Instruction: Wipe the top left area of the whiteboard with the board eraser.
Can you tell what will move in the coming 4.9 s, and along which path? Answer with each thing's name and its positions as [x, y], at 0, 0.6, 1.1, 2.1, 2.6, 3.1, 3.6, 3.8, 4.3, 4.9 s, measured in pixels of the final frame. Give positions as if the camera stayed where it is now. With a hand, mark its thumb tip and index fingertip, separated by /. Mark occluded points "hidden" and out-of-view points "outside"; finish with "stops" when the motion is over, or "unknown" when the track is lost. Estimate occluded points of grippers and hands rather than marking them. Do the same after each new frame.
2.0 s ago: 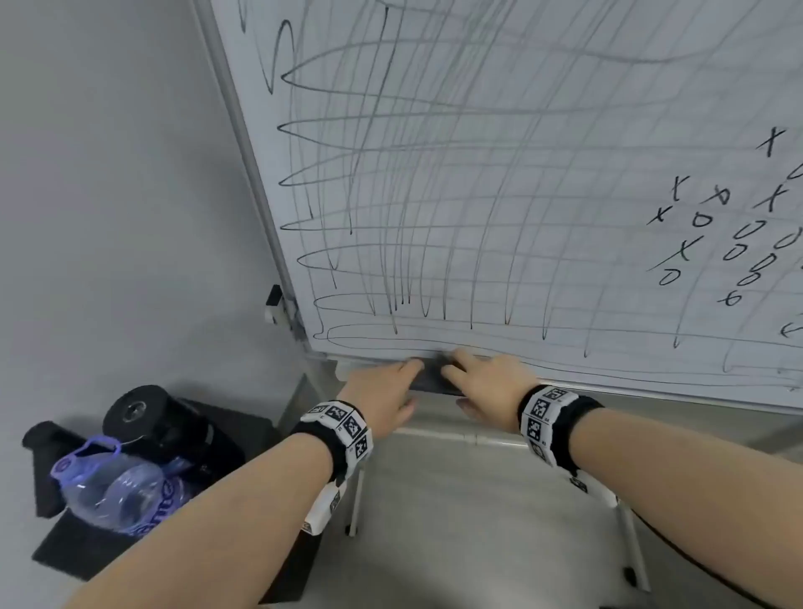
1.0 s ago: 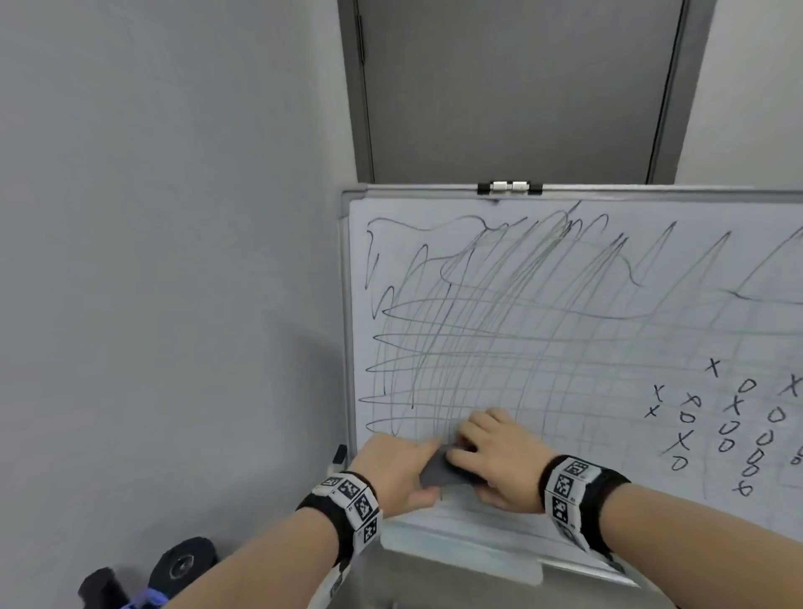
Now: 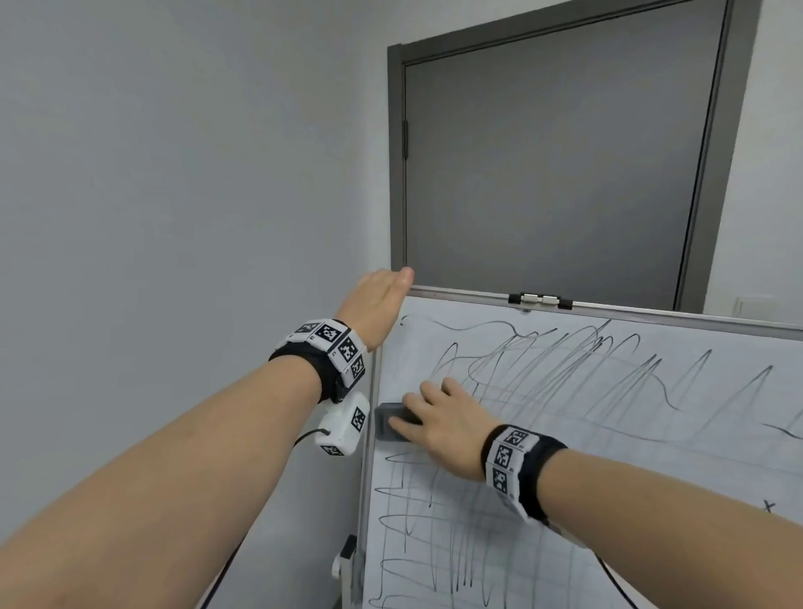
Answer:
dark gray board eraser: [401, 422] [432, 306] [467, 317] [529, 338] [558, 373] [591, 344] [613, 342] [586, 410] [623, 343] [639, 467]
left hand: [404, 272]/[405, 291] [415, 272]/[404, 298] [440, 298]/[421, 292] [487, 299]/[464, 298] [487, 306]/[461, 296] [559, 296]/[531, 278] [609, 300]/[572, 321] [601, 293]/[564, 326] [611, 297]/[567, 323] [608, 302]/[563, 316]
right hand: [435, 437]/[401, 415] [455, 338]/[421, 301] [504, 345]/[466, 309] [570, 375]/[529, 335] [612, 401]/[559, 368] [645, 375]/[591, 337] [667, 380]/[615, 336] [640, 427]/[586, 399] [678, 380]/[628, 343] [720, 470]/[645, 457]

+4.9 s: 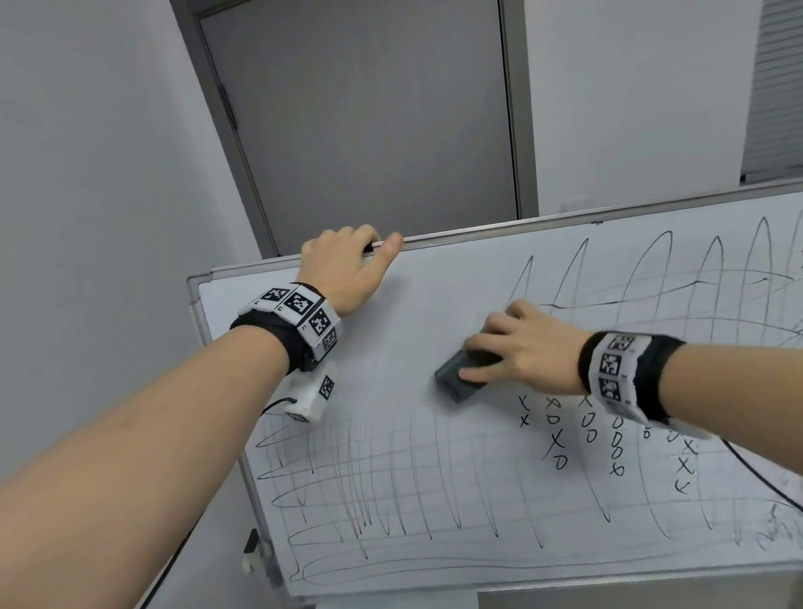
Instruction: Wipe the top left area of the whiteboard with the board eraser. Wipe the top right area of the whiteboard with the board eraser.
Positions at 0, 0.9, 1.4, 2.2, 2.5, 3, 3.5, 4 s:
dark gray board eraser: [464, 374] [544, 472] [523, 341] [607, 431] [605, 234] [593, 250] [537, 314] [611, 311]
left hand: [394, 235]/[373, 259] [453, 241]/[414, 256] [512, 218]/[474, 247] [537, 220]/[481, 247] [575, 214]/[533, 239] [562, 168]/[536, 206] [567, 196]/[531, 227] [613, 210]/[565, 222]
right hand: [520, 355]/[468, 364] [591, 462]/[543, 469] [566, 346]/[524, 337] [644, 405]/[602, 422] [652, 247]/[605, 230] [643, 268]/[594, 244] [585, 316]/[537, 305] [626, 334]/[614, 296]

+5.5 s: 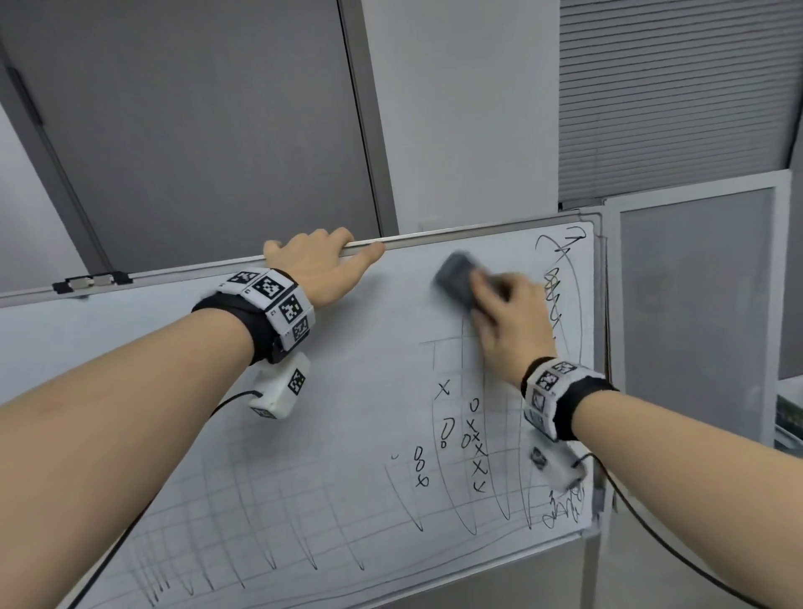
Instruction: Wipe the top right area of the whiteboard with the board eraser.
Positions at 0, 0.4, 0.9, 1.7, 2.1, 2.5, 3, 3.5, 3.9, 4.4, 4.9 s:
dark gray board eraser: [468, 285] [518, 254] [586, 262] [571, 271] [495, 310] [464, 323] [399, 414] [555, 381] [462, 360] [537, 327] [564, 383]
left hand: [379, 243]/[353, 255] [372, 247]/[349, 253] [374, 249]/[349, 253] [372, 251]/[348, 251] [373, 253]/[346, 248] [374, 253]/[345, 249] [381, 258]/[346, 249] stops
right hand: [480, 312]/[473, 270] [517, 280]/[526, 241] [580, 278]/[597, 246] [565, 291]/[587, 254] [488, 335]/[507, 292] [467, 350]/[476, 304] [437, 421]/[394, 402] [531, 378]/[571, 385] [474, 385]/[469, 340] [526, 343]/[559, 310] [546, 367]/[551, 371]

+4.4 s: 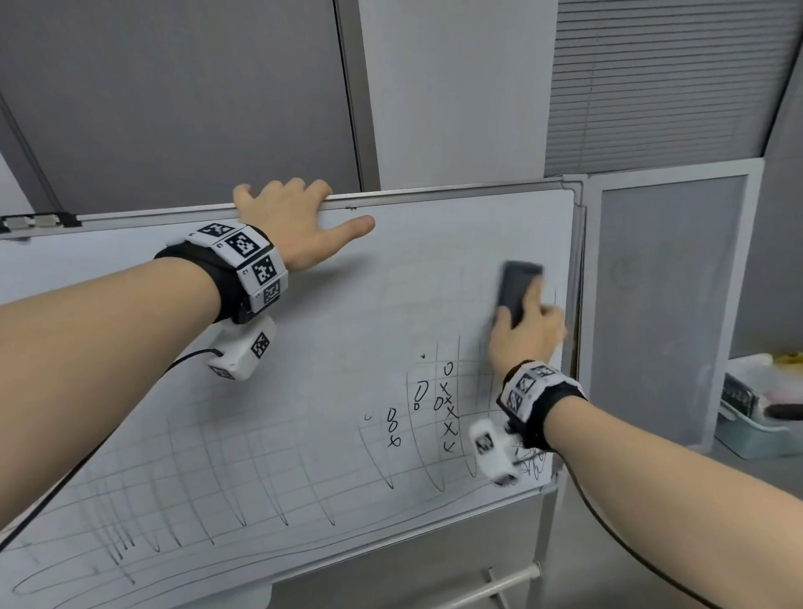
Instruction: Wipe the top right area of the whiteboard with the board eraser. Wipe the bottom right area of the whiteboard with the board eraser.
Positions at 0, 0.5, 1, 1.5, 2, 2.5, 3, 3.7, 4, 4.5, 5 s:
dark gray board eraser: [518, 294] [539, 351] [528, 391] [376, 426] [468, 361] [414, 340] [406, 367] [425, 433] [439, 411] [517, 391] [557, 393]
left hand: [369, 217]/[328, 204] [364, 217]/[323, 203] [369, 219]/[326, 204] [368, 219]/[326, 204] [362, 213]/[322, 205] [367, 215]/[327, 205] [368, 222]/[326, 206] [356, 229]/[320, 202] [386, 272]/[363, 226] [403, 557]/[402, 563] [377, 574]/[376, 553]
right hand: [506, 309]/[541, 278] [523, 335]/[527, 340] [490, 411]/[499, 410] [410, 439]/[369, 416] [459, 385]/[477, 345] [439, 371]/[415, 329] [441, 391]/[402, 355] [461, 447]/[422, 416] [458, 435]/[452, 388] [514, 414]/[532, 385] [550, 415]/[570, 387]

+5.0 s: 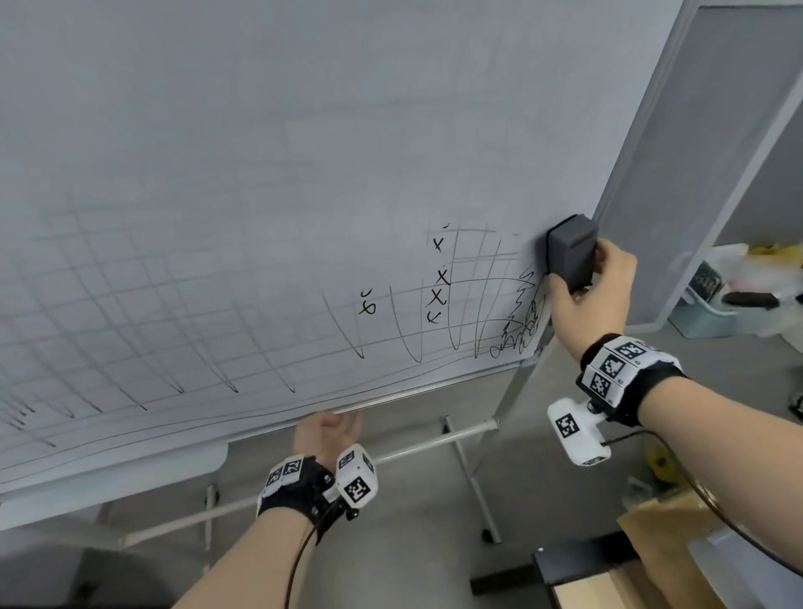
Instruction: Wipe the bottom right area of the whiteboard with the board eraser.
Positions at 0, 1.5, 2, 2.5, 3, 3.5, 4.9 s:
dark gray board eraser: [571, 252] [524, 345] [540, 343] [538, 279] [474, 284] [431, 365] [444, 309]
right hand: [556, 277]/[589, 245] [504, 358]/[531, 347] [518, 356]/[549, 346] [520, 298]/[557, 262] [484, 310]/[492, 259] [464, 380]/[428, 349] [468, 321]/[445, 286]

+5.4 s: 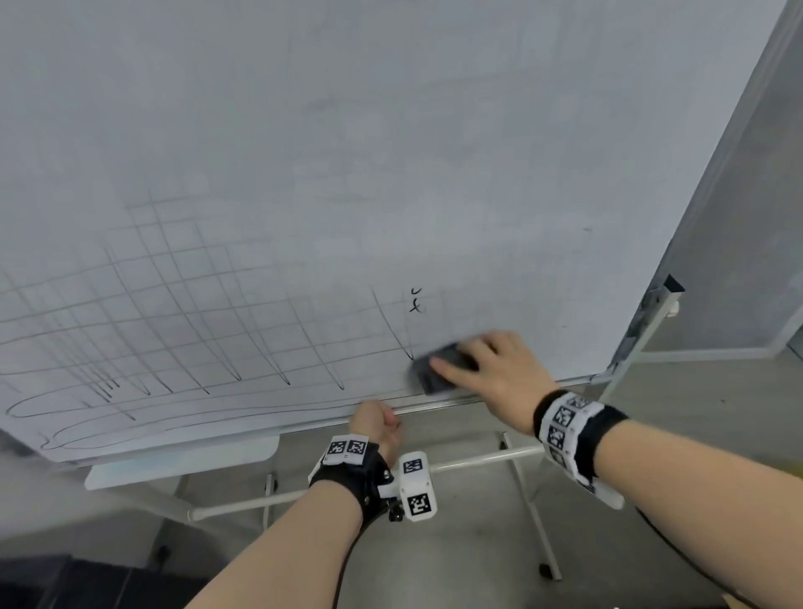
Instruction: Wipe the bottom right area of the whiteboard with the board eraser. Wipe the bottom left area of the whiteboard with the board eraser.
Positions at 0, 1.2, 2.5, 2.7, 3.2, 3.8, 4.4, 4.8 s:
dark gray board eraser: [444, 368] [379, 264] [399, 358] [352, 227] [325, 389] [245, 309] [219, 167] [331, 400]
left hand: [389, 429]/[382, 416] [323, 414]/[361, 424] [318, 411]/[356, 417] [298, 419]/[345, 421] [271, 426]/[311, 419] [272, 423]/[304, 425] [274, 416]/[311, 405] [272, 418]/[309, 403]
right hand: [488, 371]/[439, 349] [412, 266]/[373, 250] [442, 357]/[391, 347] [384, 239]/[340, 208] [359, 388]/[322, 389] [289, 311]/[238, 302] [252, 188]/[210, 150] [360, 397]/[329, 398]

